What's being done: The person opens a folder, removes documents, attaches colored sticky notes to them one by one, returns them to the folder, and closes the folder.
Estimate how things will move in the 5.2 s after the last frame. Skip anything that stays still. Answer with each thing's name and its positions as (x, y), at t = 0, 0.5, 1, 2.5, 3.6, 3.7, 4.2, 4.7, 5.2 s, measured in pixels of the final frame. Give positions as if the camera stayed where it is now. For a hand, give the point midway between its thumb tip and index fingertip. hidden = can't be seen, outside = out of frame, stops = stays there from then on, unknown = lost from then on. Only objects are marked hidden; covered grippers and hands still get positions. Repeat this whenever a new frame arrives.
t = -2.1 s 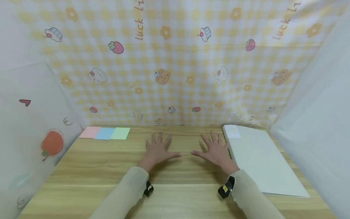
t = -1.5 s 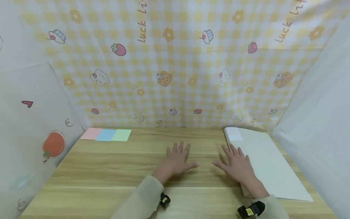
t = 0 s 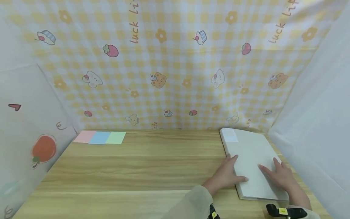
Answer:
pale cream folder: (256, 162) (256, 162) (252, 163) (219, 162) (195, 161) (193, 161) stops
left hand: (243, 167) (241, 170) (238, 171) (200, 171) (173, 168) (172, 168) (171, 168) (190, 182) (189, 184)
right hand: (269, 163) (265, 166) (261, 167) (224, 167) (200, 175) (198, 176) (197, 177) (205, 172) (218, 164)

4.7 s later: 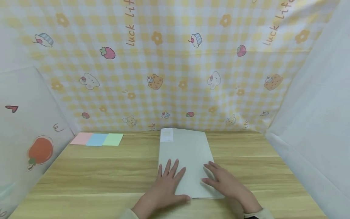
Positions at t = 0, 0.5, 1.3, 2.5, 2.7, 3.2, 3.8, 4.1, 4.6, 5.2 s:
pale cream folder: (187, 162) (188, 162) (190, 159) (181, 161) (182, 161) (164, 158) (154, 163) (154, 164) (163, 165) (173, 165)
right hand: (202, 173) (214, 165) (208, 174) (205, 180) unknown

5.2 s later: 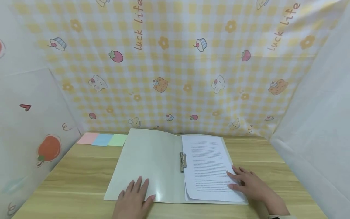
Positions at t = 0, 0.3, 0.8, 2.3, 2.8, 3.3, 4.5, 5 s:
left hand: (148, 190) (144, 179) (148, 159) (179, 161) (179, 174) (180, 181) (185, 182) (186, 184)

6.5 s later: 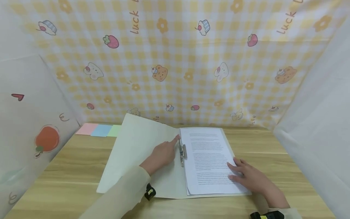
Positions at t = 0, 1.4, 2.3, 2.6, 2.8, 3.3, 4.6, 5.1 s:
left hand: (174, 144) (185, 170) unknown
right hand: (226, 173) (226, 161) (233, 157) (233, 157) (234, 155) (232, 161) (234, 155) (225, 157)

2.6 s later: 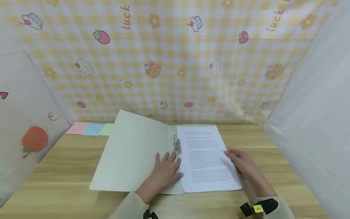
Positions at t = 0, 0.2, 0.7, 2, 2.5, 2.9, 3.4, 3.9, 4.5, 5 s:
pale cream folder: (170, 156) (170, 156) (170, 156) (164, 158) (164, 158) (164, 158) (157, 161) (172, 162) (185, 165) (202, 165)
stack of printed documents: (204, 157) (204, 157) (205, 157) (206, 152) (201, 152) (188, 154) (180, 154) (177, 151) (174, 150) (170, 163)
right hand: (226, 152) (227, 151) (225, 156) (227, 150) (218, 153) (210, 158) (204, 168) (214, 172) (224, 172) (235, 168)

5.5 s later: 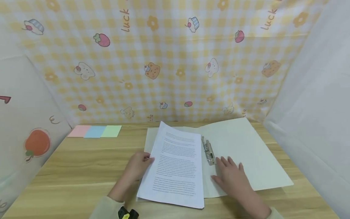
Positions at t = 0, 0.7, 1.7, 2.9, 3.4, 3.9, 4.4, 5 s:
pale cream folder: (207, 159) (206, 160) (217, 159) (248, 150) (248, 150) (252, 146) (258, 146) (260, 146)
stack of printed documents: (175, 165) (173, 166) (173, 159) (160, 158) stops
left hand: (150, 159) (149, 160) (146, 156) (134, 156) stops
right hand: (214, 169) (198, 178) (210, 175) (241, 165) (230, 170) (235, 165) (242, 164) (247, 162)

